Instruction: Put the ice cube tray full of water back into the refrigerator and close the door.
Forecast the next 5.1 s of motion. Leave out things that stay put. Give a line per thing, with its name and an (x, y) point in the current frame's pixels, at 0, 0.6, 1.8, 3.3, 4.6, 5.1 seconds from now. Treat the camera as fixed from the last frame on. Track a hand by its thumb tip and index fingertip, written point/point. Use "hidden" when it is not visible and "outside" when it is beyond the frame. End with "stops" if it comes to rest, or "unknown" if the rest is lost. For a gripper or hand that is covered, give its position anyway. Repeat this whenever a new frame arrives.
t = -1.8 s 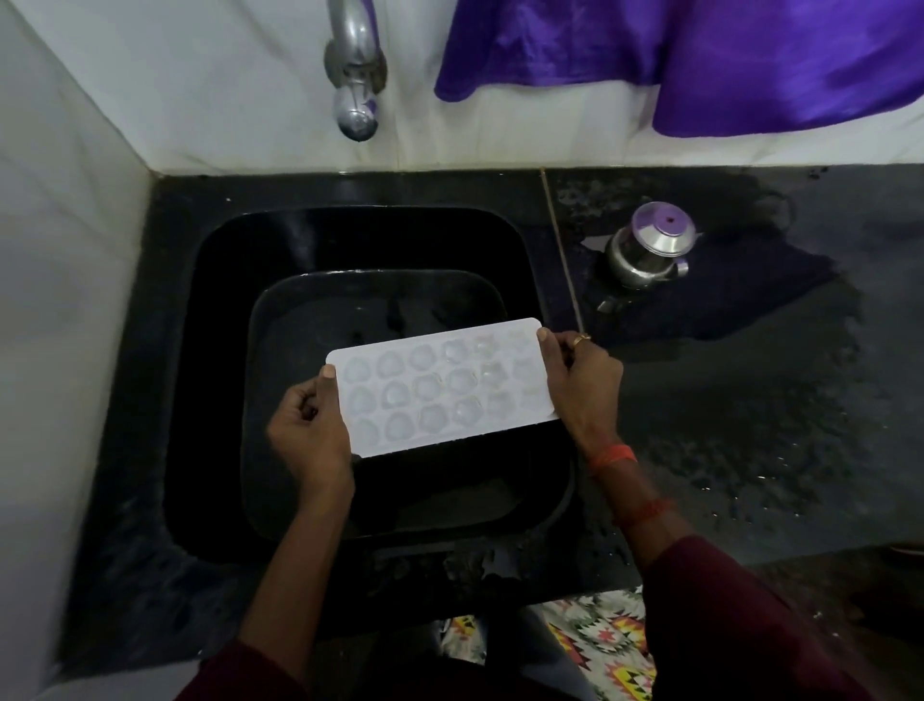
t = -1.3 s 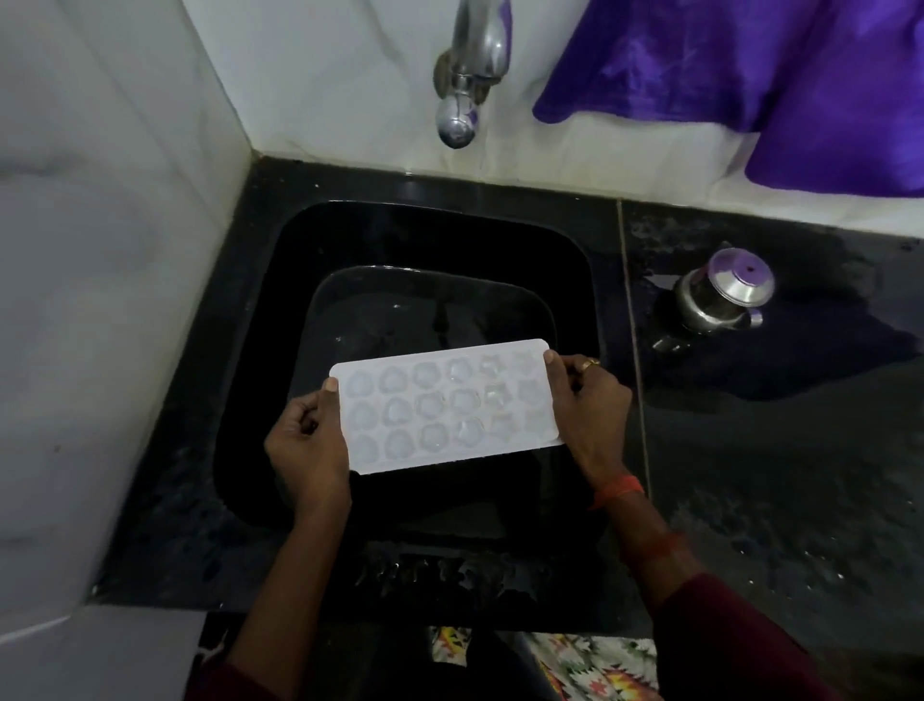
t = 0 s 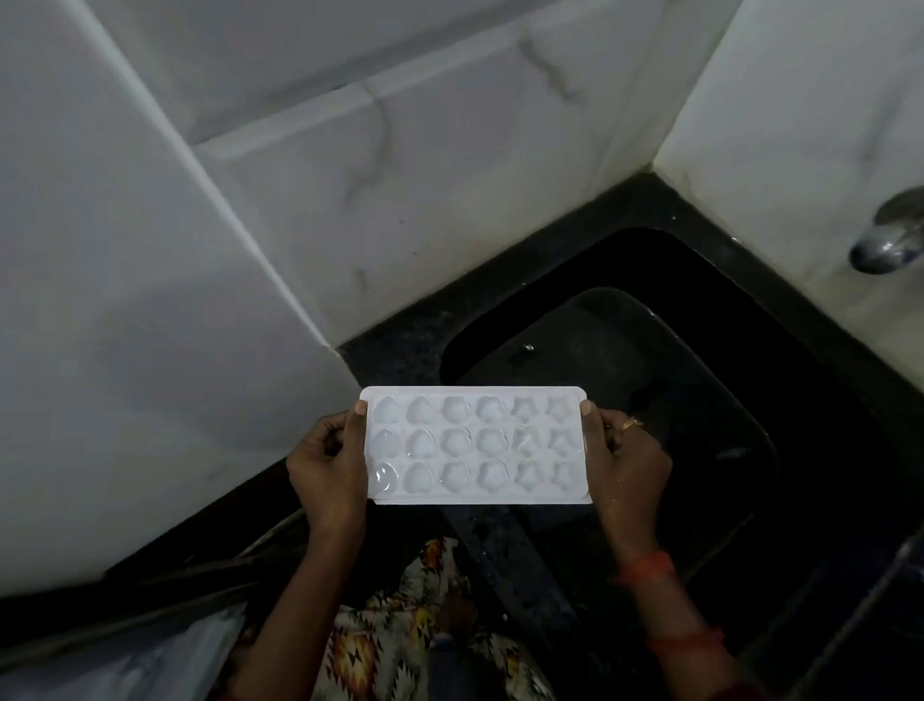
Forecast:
white ice cube tray: (475, 444) (278, 552) outside hidden hidden hidden
left hand: (358, 403)/(370, 423) (149, 545)/(177, 558) outside unknown
right hand: (590, 404)/(581, 422) (410, 444)/(412, 458) outside unknown

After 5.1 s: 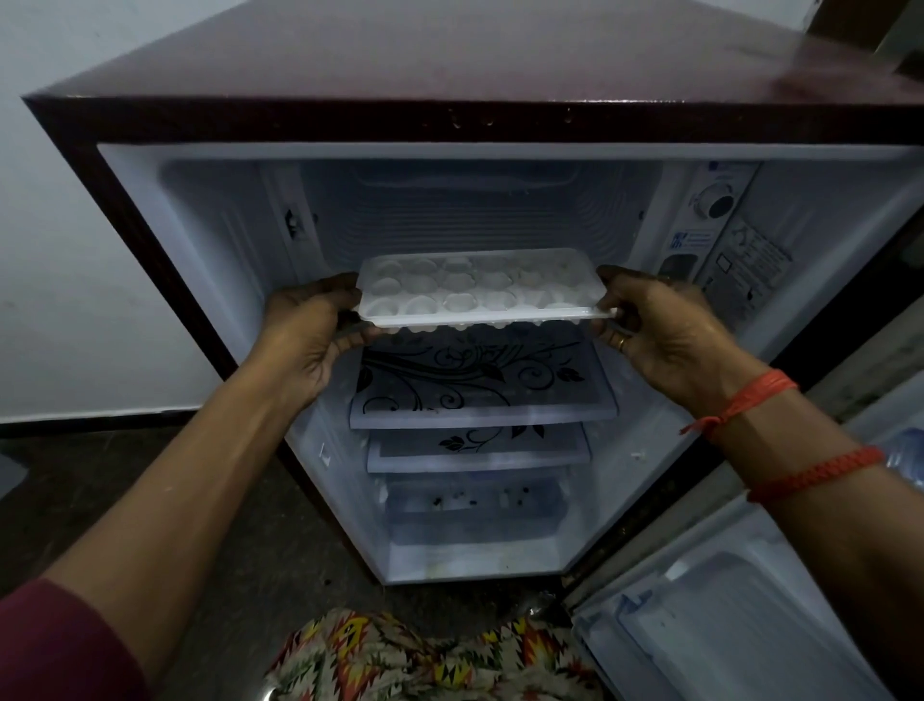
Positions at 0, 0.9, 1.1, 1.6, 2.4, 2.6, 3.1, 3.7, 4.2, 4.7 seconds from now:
white ice cube tray: (481, 288) (481, 261) (481, 256) (482, 241) (476, 220) stops
left hand: (362, 298)/(368, 289) (386, 269)/(376, 255) (401, 285)/(377, 249) (403, 266)/(379, 234) (396, 243)/(379, 256) (398, 239)/(378, 257) (394, 242)/(381, 261) (457, 347)/(441, 300) (605, 556)/(591, 491) outside
right hand: (596, 308)/(587, 280) (581, 288)/(583, 256) (573, 283)/(584, 255) (573, 266)/(589, 242) (553, 227)/(573, 247) (555, 225)/(581, 257) (562, 242)/(580, 259) (539, 358)/(571, 322) (692, 671)/(723, 632) outside

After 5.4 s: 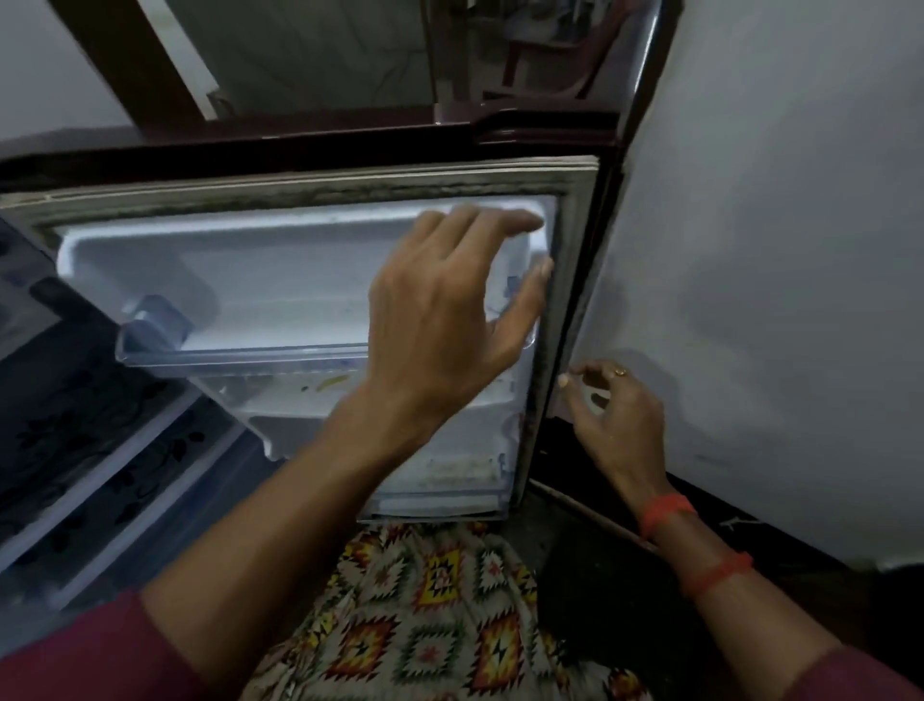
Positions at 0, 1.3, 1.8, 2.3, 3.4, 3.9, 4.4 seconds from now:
maroon refrigerator door: (339, 325) (355, 373) (257, 424) (17, 519) outside outside outside
left hand: (535, 258)/(518, 226) (630, 236)/(603, 233) (447, 514)/(438, 477) outside outside outside outside
right hand: (564, 379)/(570, 375) (598, 336)/(566, 327) (525, 423)/(459, 429) (242, 647)/(227, 691) outside outside outside

